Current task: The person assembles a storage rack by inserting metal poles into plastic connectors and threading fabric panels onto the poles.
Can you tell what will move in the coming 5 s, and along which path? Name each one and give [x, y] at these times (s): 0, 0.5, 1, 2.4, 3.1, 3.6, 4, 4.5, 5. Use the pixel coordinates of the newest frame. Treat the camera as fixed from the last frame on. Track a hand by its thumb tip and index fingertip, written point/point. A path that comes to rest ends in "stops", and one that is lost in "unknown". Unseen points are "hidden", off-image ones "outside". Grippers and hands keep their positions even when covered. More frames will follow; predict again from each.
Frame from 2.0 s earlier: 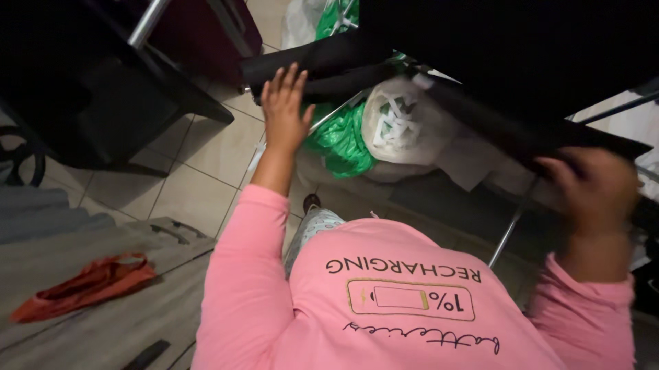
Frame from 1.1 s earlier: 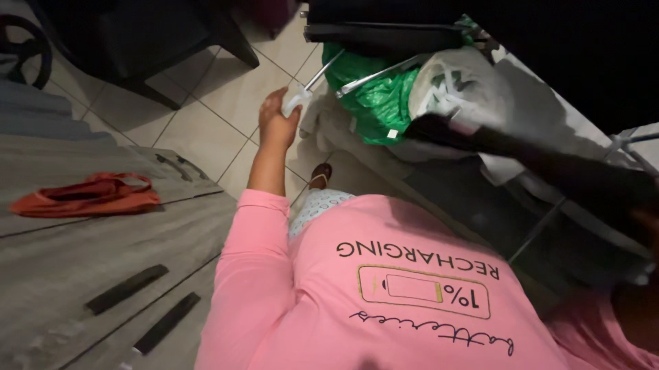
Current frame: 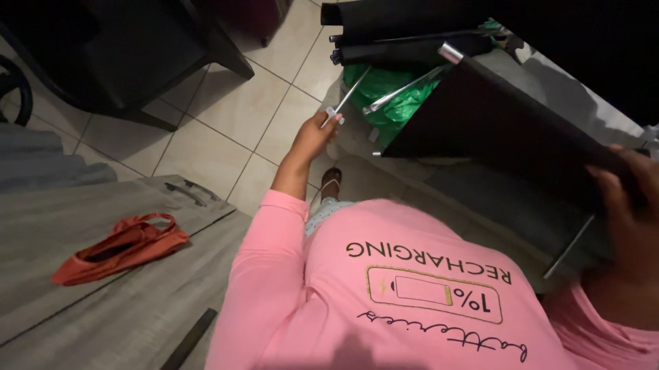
black fabric panel with poles: [515, 134] [510, 130] [521, 130] [477, 130] [420, 168] [414, 177] [418, 182] [464, 150] [490, 127]
left hand: [338, 118]/[337, 124] [344, 118]/[337, 119] [347, 120]/[335, 114] [384, 143]/[383, 149] [387, 147]/[384, 153] [383, 150]/[379, 156] [366, 143]/[369, 146] [364, 140]/[365, 138] [367, 135]/[370, 136]
right hand: [600, 177]/[613, 164] [586, 171]/[601, 158] [606, 165]/[615, 159] [563, 148]/[580, 132] [421, 187]/[423, 165] [420, 195]/[425, 175] [422, 200]/[426, 178] [530, 144]/[547, 102] [625, 46]/[618, 26]

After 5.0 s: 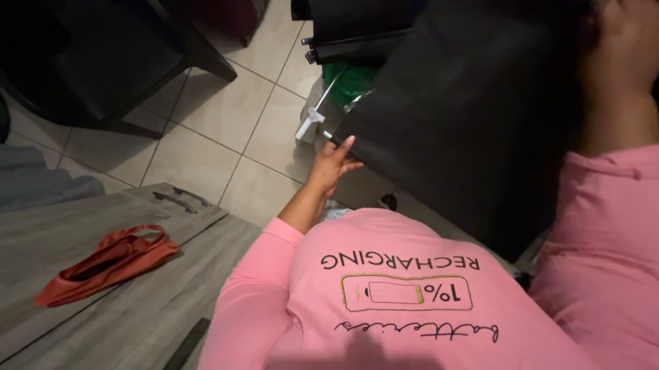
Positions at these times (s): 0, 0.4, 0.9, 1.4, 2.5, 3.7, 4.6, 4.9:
black fabric panel with poles: [474, 123] [478, 90] [486, 108] [541, 61] [531, 63] [452, 192] [435, 184] [430, 185]
left hand: [351, 138]/[354, 138] [370, 131]/[373, 134] [391, 113]/[391, 117] [398, 101]/[401, 100] [394, 97]/[385, 72] [316, 114]/[310, 100] [322, 112]/[319, 117] [324, 113]/[322, 117]
right hand: [606, 34]/[598, 13] [602, 11]/outside [497, 78]/[513, 53] [562, 81]/[592, 47] [548, 112]/[578, 65] [439, 176]/[447, 167] [440, 183]/[438, 165] [433, 181]/[432, 164]

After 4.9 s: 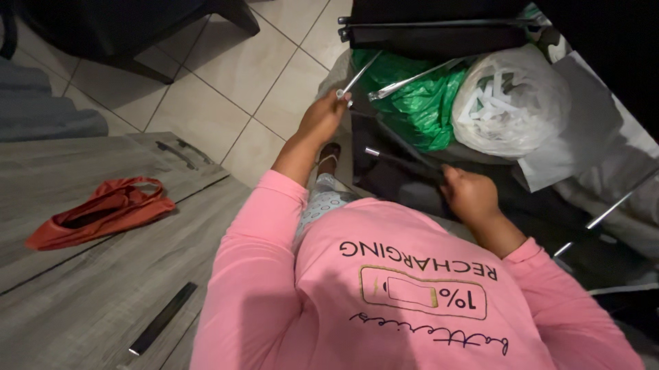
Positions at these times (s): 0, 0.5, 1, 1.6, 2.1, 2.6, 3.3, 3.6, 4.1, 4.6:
black fabric panel with poles: [438, 190] [431, 194] [468, 170] [474, 111] [488, 120] [493, 115] [479, 111] [482, 111] [480, 111] [486, 105]
metal pole with white connector: [360, 74] [355, 83] [350, 79] [350, 79] [360, 83] [350, 73] [341, 75] [344, 80] [331, 90] [333, 89]
left hand: [348, 97]/[344, 100] [341, 106]/[343, 99] [302, 92]/[307, 91] [355, 134]/[359, 131] [341, 96]/[333, 89] [350, 77]/[345, 92] [342, 74]/[337, 96] [347, 75]/[339, 94] [328, 61]/[334, 84] [334, 56]/[341, 71]
right hand: [441, 187]/[444, 170] [433, 189]/[435, 172] [527, 166]/[537, 154] [572, 26]/[595, 1] [485, 209]/[509, 213] [504, 236]/[514, 225] [501, 221]/[516, 223] [503, 219]/[515, 221] [505, 230]/[513, 230] [508, 231]/[514, 230]

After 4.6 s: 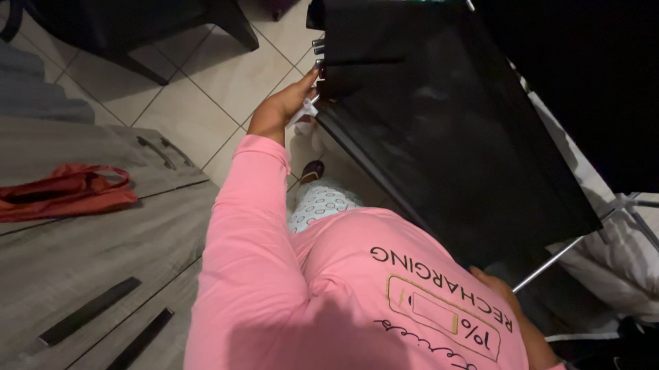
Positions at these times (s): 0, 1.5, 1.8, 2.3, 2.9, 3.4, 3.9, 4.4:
black fabric panel with poles: [458, 144] [472, 146] stops
folded black fabric panel with poles: [366, 36] [410, 53] [414, 63] [405, 62] [400, 44] [418, 71] [381, 113] [381, 113]
metal pole with white connector: [312, 103] [344, 109] [351, 100] [351, 103] [349, 100] [389, 50] [389, 60] [386, 71]
left hand: [315, 71]/[322, 87] [320, 153]/[332, 129] [309, 151]/[324, 130] [315, 135]/[327, 140] [343, 122]/[338, 131] [342, 121]/[335, 125] [340, 129]/[328, 138] [338, 127]/[326, 131]
right hand: [462, 267]/[469, 266] [365, 109]/[347, 94] [384, 109]/[375, 100] [355, 115]/[354, 105] [340, 78]/[326, 51] [350, 109]/[356, 88] [416, 27]/[409, 39] [425, 32]/[411, 41]

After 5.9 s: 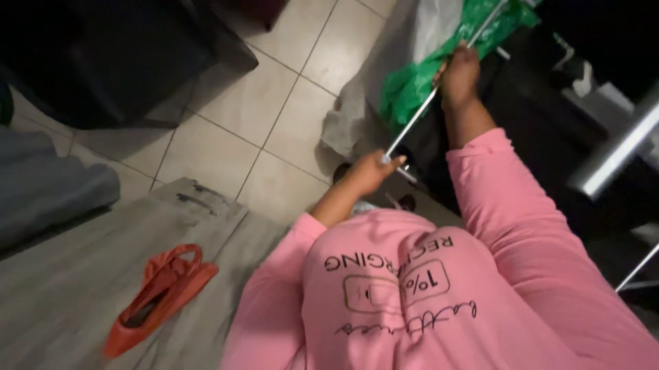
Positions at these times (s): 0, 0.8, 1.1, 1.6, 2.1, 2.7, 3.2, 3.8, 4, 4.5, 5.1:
black fabric panel with poles: [535, 164] [535, 216] [544, 224] [546, 222] [552, 227] [546, 228] [551, 228] [555, 226] [560, 223] [575, 207] [513, 155]
metal pole with white connector: [441, 85] [445, 114] [448, 119] [459, 125] [454, 159] [468, 133] [469, 134] [467, 126] [469, 117] [506, 106] [493, 87]
left hand: [405, 164]/[387, 171] [401, 143]/[388, 167] [399, 145]/[400, 164] [402, 148]/[398, 166] [402, 178]/[392, 174] [399, 172]/[388, 161] [397, 172]/[388, 162] [389, 168]/[378, 157] [387, 164]/[375, 148] [398, 155]/[394, 136] [380, 150]/[365, 128]
right hand: [460, 48]/[450, 55] [410, 209]/[422, 210] [410, 209]/[421, 211] [417, 212]/[423, 211] [420, 214]/[430, 212] [418, 207]/[429, 207] [421, 209]/[431, 206] [445, 213]/[451, 199] [462, 207]/[466, 197] [511, 188]/[524, 176] [561, 162]/[577, 149]

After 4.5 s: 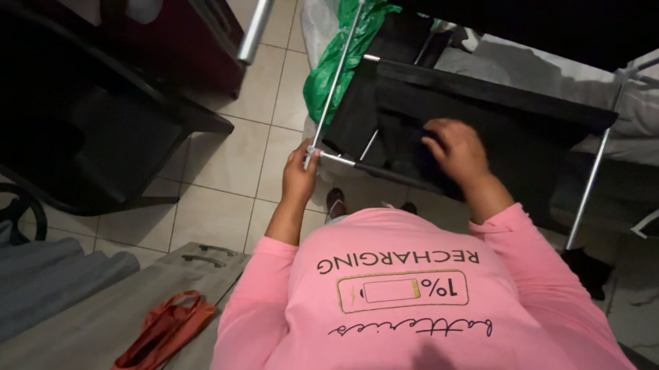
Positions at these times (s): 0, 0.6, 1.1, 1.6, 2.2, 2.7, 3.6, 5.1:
black fabric panel with poles: [489, 134] [444, 112] [448, 75] [433, 97] [427, 169] [431, 172] [435, 97] [489, 111]
folded black fabric panel with poles: [362, 108] [362, 108] [362, 108] [362, 108] [362, 108] [362, 108] [362, 108] [362, 78]
metal pole with white connector: [338, 77] [318, 68] [295, 73] stops
left hand: [317, 153]/[311, 139] [304, 155]/[280, 142] [303, 163]/[282, 154] [314, 163]/[293, 155] [345, 146]/[335, 131] [330, 163]/[329, 157] [328, 165]/[331, 163] [359, 125]/[339, 84]
right hand: [426, 141]/[430, 126] [497, 98]/[503, 81] [613, 50]/[619, 29] [562, 95]/[564, 74] [526, 182]/[506, 154] [518, 186]/[500, 160] [551, 61]/[547, 42] [381, 127]/[381, 102]

